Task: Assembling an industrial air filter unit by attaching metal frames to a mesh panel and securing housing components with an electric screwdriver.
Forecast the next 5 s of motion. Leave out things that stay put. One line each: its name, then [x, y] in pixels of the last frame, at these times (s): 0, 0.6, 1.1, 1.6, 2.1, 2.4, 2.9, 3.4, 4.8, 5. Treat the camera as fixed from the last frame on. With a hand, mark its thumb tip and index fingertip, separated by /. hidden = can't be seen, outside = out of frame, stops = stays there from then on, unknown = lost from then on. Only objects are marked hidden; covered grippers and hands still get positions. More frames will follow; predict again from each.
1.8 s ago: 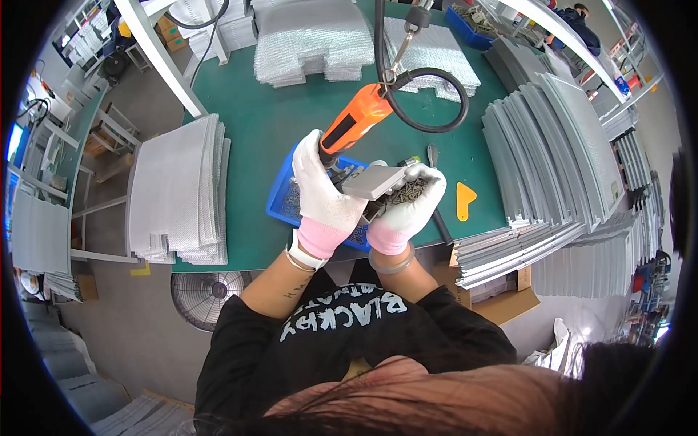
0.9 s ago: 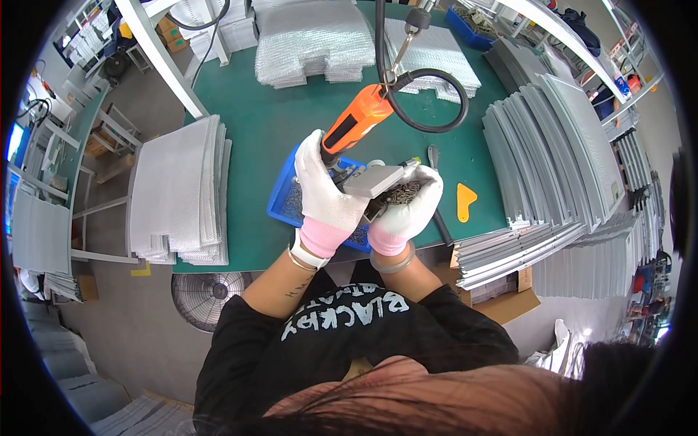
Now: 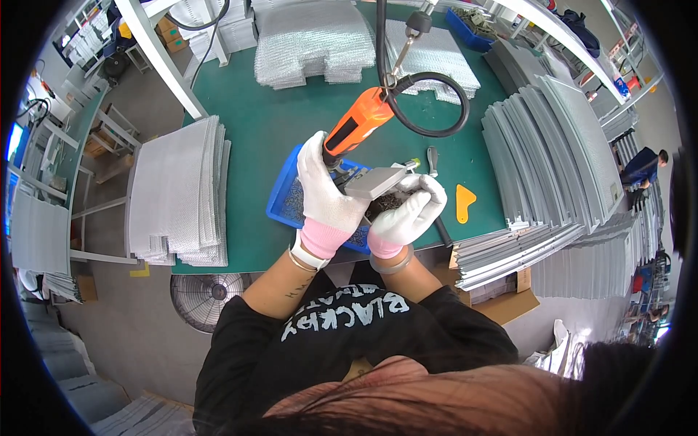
orange electric screwdriver: [357, 123] [347, 112] [324, 97] [341, 107] [346, 111] [349, 114] [360, 121] [353, 113] [336, 95] [331, 93]
grey lidded screw feeder box: [374, 193] [367, 191] [336, 178] [345, 188] [352, 190] [357, 195] [368, 196] [363, 191] [341, 172] [343, 167]
handful of small screws: [387, 203] [374, 195] hidden hidden hidden hidden hidden hidden hidden hidden
left hand: [368, 180]/[321, 136] [355, 174]/[323, 127] [338, 162]/[314, 115] [347, 175]/[329, 121] [353, 173]/[334, 124] [361, 176]/[332, 125] [369, 182]/[339, 128] [362, 176]/[336, 125] [344, 156]/[324, 112] [344, 153]/[320, 108]
right hand: [428, 195]/[422, 177] [433, 208]/[420, 188] [363, 183]/[352, 179] [354, 213]/[344, 185] [365, 207]/[363, 190] [366, 226]/[377, 205] [361, 220]/[374, 205] [372, 223]/[390, 198] [346, 227]/[346, 223] [356, 225]/[351, 218]

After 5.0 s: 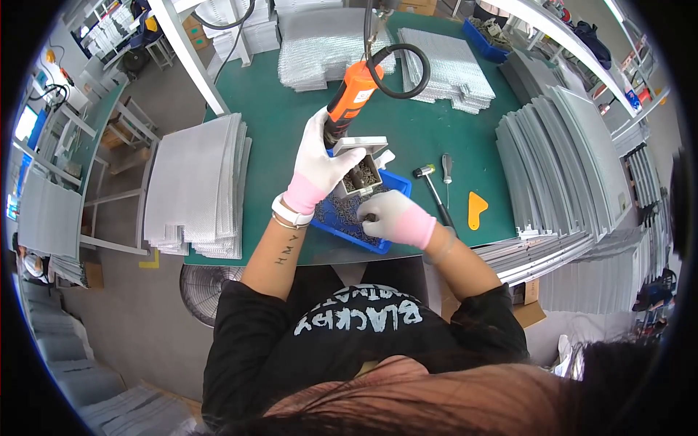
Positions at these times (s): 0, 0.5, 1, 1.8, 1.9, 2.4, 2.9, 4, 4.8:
orange electric screwdriver: [351, 97] [369, 102] [367, 101] [355, 97] [355, 98] [361, 106] [370, 104] [358, 95] [359, 96]
grey lidded screw feeder box: [360, 168] [380, 154] [380, 152] [365, 165] [365, 167] [364, 177] [366, 178] [357, 171] [370, 164]
left hand: [361, 154]/[340, 111] [381, 149]/[345, 116] [377, 149]/[338, 116] [362, 148]/[336, 109] [362, 151]/[336, 111] [366, 162]/[342, 118] [371, 163]/[356, 121] [360, 154]/[344, 114] [366, 148]/[340, 111]
right hand: [369, 225]/[365, 218] [391, 178]/[389, 170] [389, 180]/[386, 169] [394, 202]/[386, 201] [392, 198]/[385, 192] [379, 201]/[373, 192] [380, 196]/[377, 190] [374, 224]/[361, 203] [394, 200]/[386, 192]

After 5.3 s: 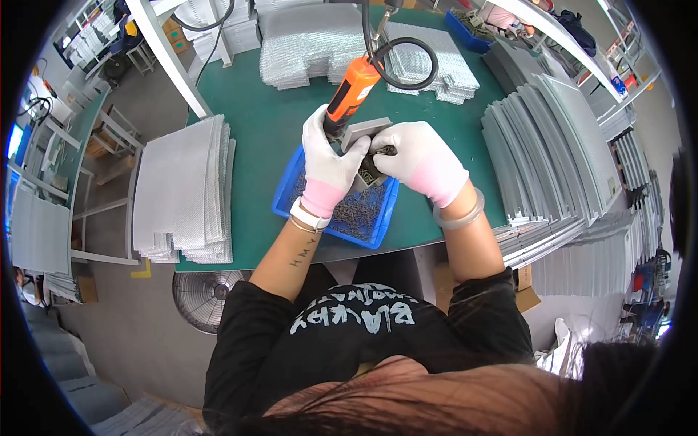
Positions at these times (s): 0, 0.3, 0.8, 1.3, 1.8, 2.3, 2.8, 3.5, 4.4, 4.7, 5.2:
grey lidded screw feeder box: [366, 158] [363, 158] [360, 161] [351, 165] [337, 163] [341, 170] [341, 167] [361, 154] [356, 166] stops
left hand: [362, 142]/[331, 108] [357, 142]/[326, 108] [356, 145]/[326, 109] [352, 148]/[330, 109] [340, 144]/[328, 107] [343, 151]/[335, 113] [342, 149]/[329, 111] [357, 145]/[330, 111] [349, 149]/[325, 112] stops
right hand: [382, 158]/[375, 150] [376, 160]/[375, 154] [382, 164]/[373, 149] [386, 172]/[365, 169] [386, 213]/[371, 218] [367, 215]/[360, 206] [351, 219]/[348, 216] [368, 176]/[365, 171] [375, 203]/[371, 195] [363, 192]/[361, 170] [368, 198]/[369, 170]

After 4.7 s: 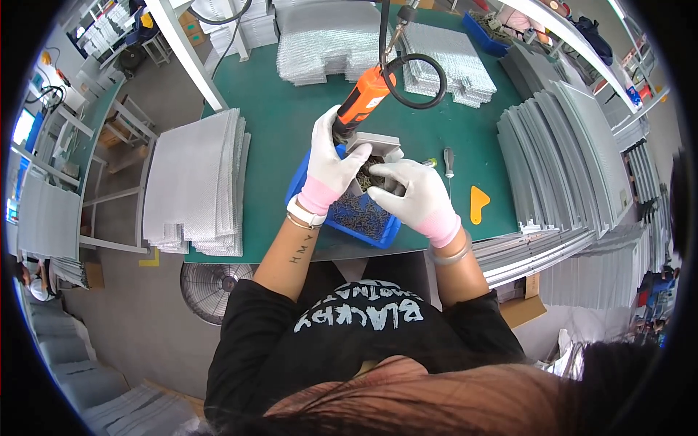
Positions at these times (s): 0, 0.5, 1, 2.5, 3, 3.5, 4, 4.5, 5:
orange electric screwdriver: [363, 99] [362, 97] [372, 106] [412, 124] [420, 116] [409, 99] [416, 99] [423, 98] [427, 101]
grey lidded screw feeder box: [371, 165] [369, 162] [373, 181] [381, 211] [387, 205] [375, 194] [376, 194] [382, 203] [386, 208]
left hand: [365, 150]/[342, 110] [364, 146]/[341, 107] [370, 163]/[354, 114] [361, 255]/[378, 156] [373, 227]/[377, 179] [360, 213]/[369, 179] [358, 212]/[368, 177] [369, 224]/[380, 190] [373, 230]/[354, 157]
right hand: [377, 192]/[376, 170] [382, 199]/[384, 170] [382, 207]/[378, 153] [392, 241]/[383, 212] [392, 236]/[390, 201] [419, 237]/[423, 163] [417, 208]/[414, 186] [418, 221]/[414, 205] [405, 220]/[394, 202]

